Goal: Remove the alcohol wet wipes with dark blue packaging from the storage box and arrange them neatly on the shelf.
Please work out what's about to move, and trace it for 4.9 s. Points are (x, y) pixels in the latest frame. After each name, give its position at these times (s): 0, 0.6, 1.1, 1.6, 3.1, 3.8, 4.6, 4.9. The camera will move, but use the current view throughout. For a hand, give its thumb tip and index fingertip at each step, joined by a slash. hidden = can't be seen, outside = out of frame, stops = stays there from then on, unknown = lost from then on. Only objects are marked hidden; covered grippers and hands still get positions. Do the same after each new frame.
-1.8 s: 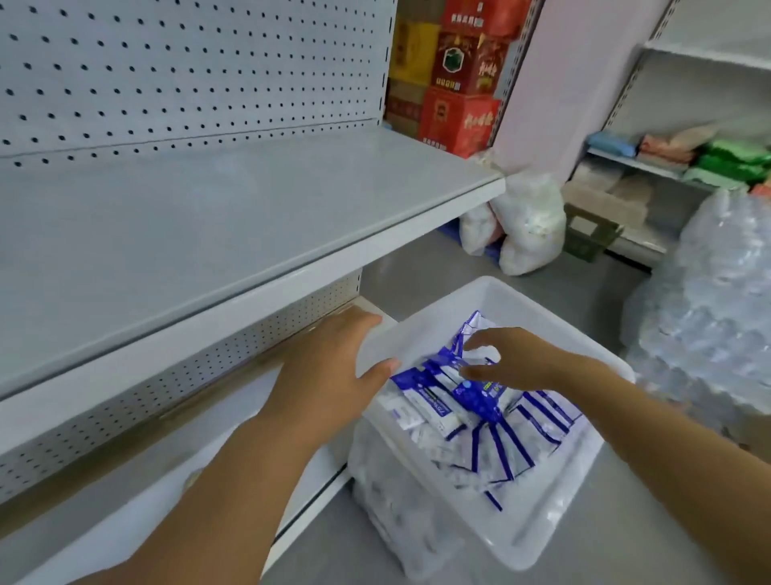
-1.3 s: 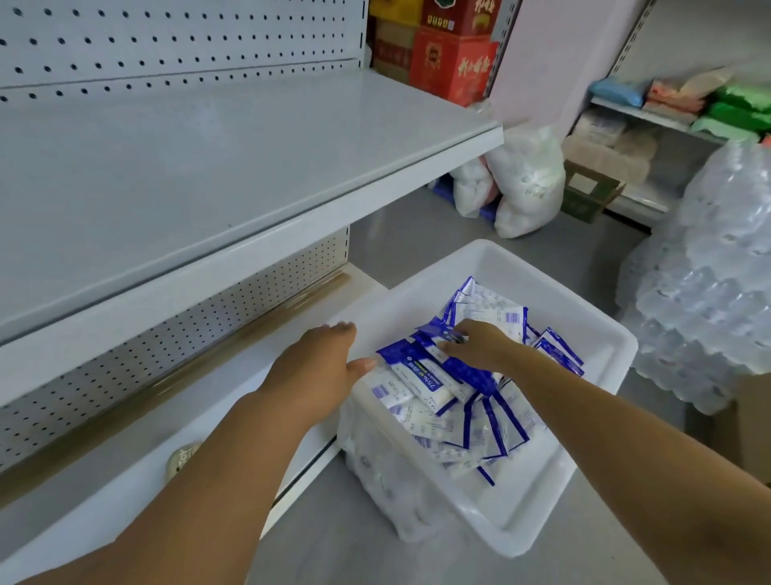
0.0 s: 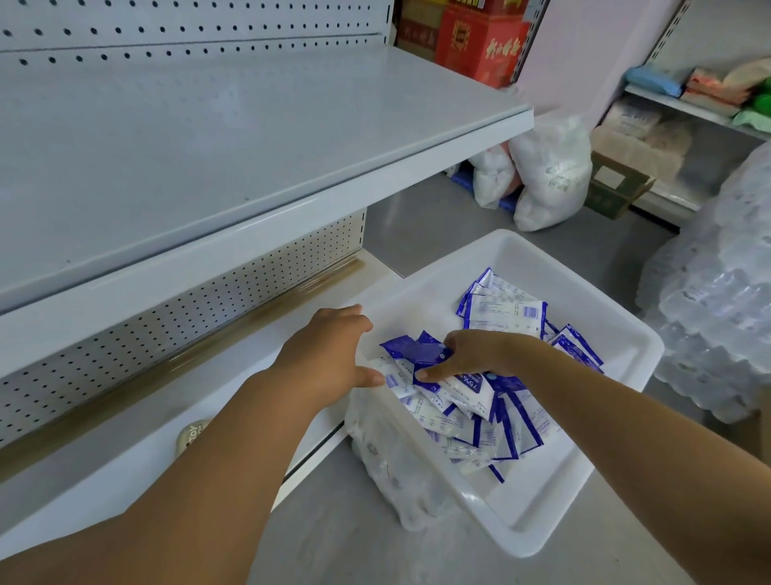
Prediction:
dark blue alcohol wipes pack: (459, 384) (478, 308) (397, 108) outside outside outside outside outside
dark blue alcohol wipes pack: hidden (438, 306) (331, 85) outside outside outside outside (67, 13)
left hand: (385, 371)/(373, 314) (406, 323)/(382, 298) (364, 164)/(366, 160) outside outside outside outside outside
right hand: (416, 377)/(444, 363) (440, 276)/(461, 282) (389, 35)/(372, 77) outside outside outside outside outside

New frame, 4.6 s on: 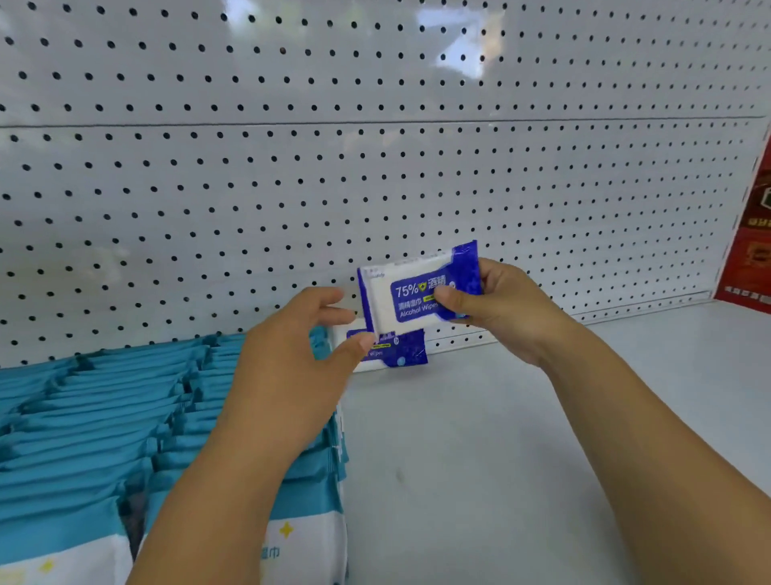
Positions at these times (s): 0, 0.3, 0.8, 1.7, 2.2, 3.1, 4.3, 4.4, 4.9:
dark blue alcohol wipes pack: (419, 291) (473, 317) (471, 326) (477, 326) stops
left hand: (368, 335)/(352, 299) (431, 393)/(405, 361) (448, 429)/(421, 378) (496, 374)/(466, 310) outside outside outside outside (732, 531)/(715, 523)
right hand: (436, 293)/(434, 275) (481, 315)/(486, 307) (474, 328)/(504, 308) (641, 353)/(640, 321) outside outside outside outside outside

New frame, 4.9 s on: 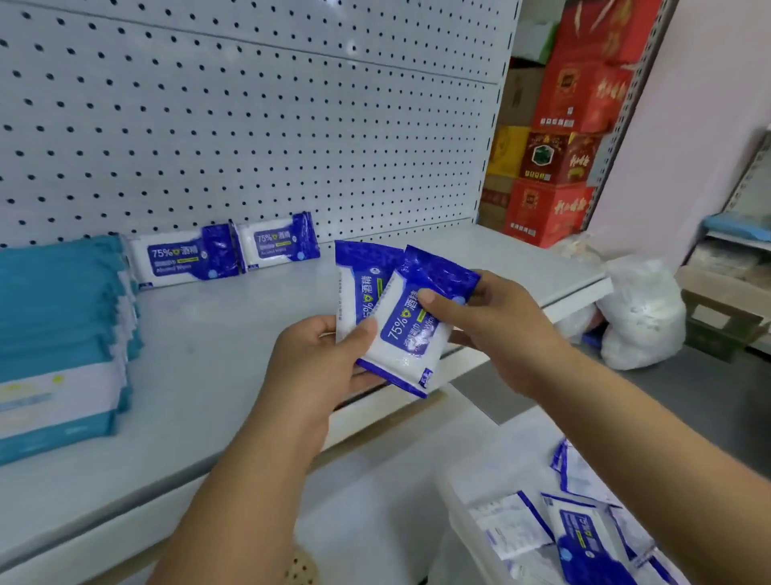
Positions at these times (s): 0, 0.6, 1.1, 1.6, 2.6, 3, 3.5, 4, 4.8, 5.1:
dark blue alcohol wipes pack: (416, 320) (291, 297) (187, 247) (183, 258) (194, 259) stops
dark blue alcohol wipes pack: (363, 289) (156, 270) outside (1, 281) (158, 256) (264, 220) (282, 243) stops
left hand: (371, 323)/(369, 323) (197, 295)/(185, 306) (25, 293)/(14, 310) (42, 291)/(39, 306) (139, 273)/(71, 247) (158, 301)/(87, 280) (167, 321)/(108, 300) (167, 318)/(108, 303) (379, 371)/(356, 322) (494, 506)/(470, 452)
right hand: (422, 296)/(432, 286) (314, 296)/(311, 285) (210, 257)/(227, 256) (208, 269)/(237, 269) (179, 241)/(170, 231) (270, 221)/(278, 219) (285, 247)/(304, 253) (288, 245)/(323, 231) (440, 339)/(443, 302) (560, 467)/(560, 432)

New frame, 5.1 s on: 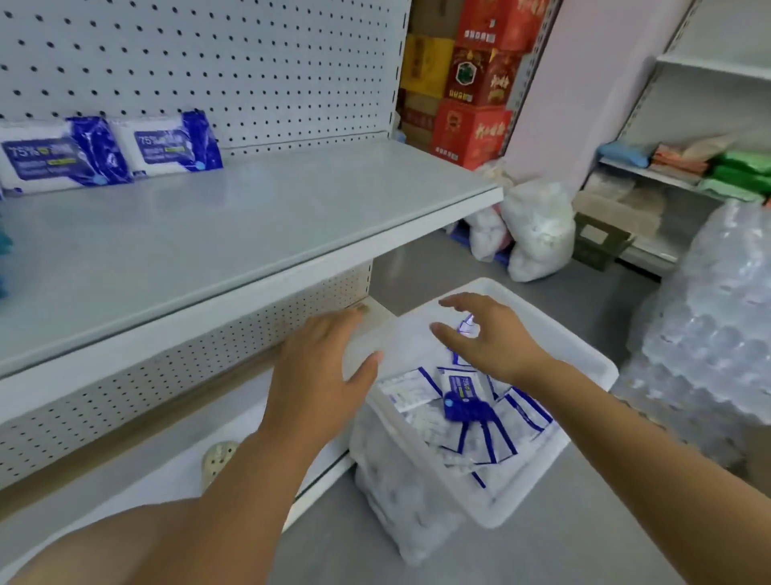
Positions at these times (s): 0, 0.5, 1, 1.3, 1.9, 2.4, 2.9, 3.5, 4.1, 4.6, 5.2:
dark blue alcohol wipes pack: (464, 393) (464, 392) (434, 378) (419, 385) (438, 326) (382, 307) (307, 210) (139, 125) (69, 163) (53, 160) (19, 141)
dark blue alcohol wipes pack: (408, 390) (408, 390) (408, 390) (408, 390) (399, 344) (332, 319) (258, 254) outside outside outside outside
left hand: (379, 354)/(362, 318) (406, 400)/(375, 355) (404, 394)/(362, 352) (397, 392)/(365, 354) (390, 305)/(400, 319) (333, 280)/(346, 288) (252, 204)/(259, 224) outside outside outside outside
right hand: (435, 325)/(440, 304) (459, 380)/(480, 375) (431, 366)/(444, 375) (412, 371)/(430, 378) (439, 319)/(426, 320) (385, 302)/(374, 298) (324, 201)/(319, 203) (156, 132)/(169, 132) (81, 151)/(101, 154) (68, 121)/(111, 113) (37, 46)/(51, 54)

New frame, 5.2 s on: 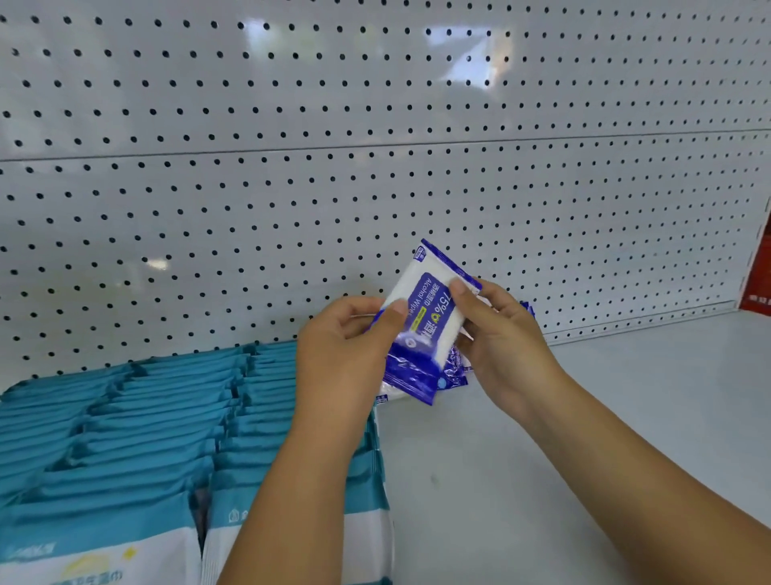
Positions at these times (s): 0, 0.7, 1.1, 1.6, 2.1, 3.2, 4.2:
dark blue alcohol wipes pack: (448, 376) (448, 376) (448, 376) (423, 368) (424, 376) (414, 397) (414, 397)
dark blue alcohol wipes pack: (425, 320) (412, 314) (468, 327) (500, 343) (496, 344) (499, 336) (499, 336)
left hand: (404, 301)/(394, 303) (376, 305)/(365, 308) (406, 325)/(394, 322) (426, 378)/(400, 372) (421, 372)/(397, 372) outside outside
right hand: (455, 288)/(451, 286) (459, 308)/(454, 297) (479, 320)/(477, 304) (513, 333)/(511, 316) (494, 346)/(504, 309) outside outside

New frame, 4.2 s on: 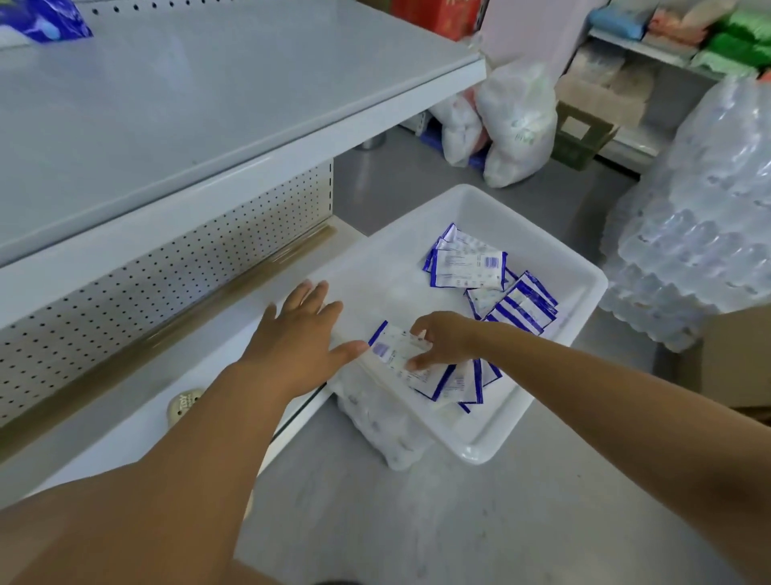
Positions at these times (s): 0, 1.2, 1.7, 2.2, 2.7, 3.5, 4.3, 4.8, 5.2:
dark blue alcohol wipes pack: (410, 358) (260, 199) outside outside outside (17, 83) (17, 83) (17, 83) hidden
dark blue alcohol wipes pack: hidden (294, 281) (58, 167) outside outside outside outside outside outside
left hand: (363, 338)/(339, 293) (243, 187)/(254, 191) outside outside outside outside outside outside outside
right hand: (406, 367)/(412, 333) (280, 205)/(301, 127) (48, 49)/(45, 70) outside/(16, 6) outside outside outside outside outside

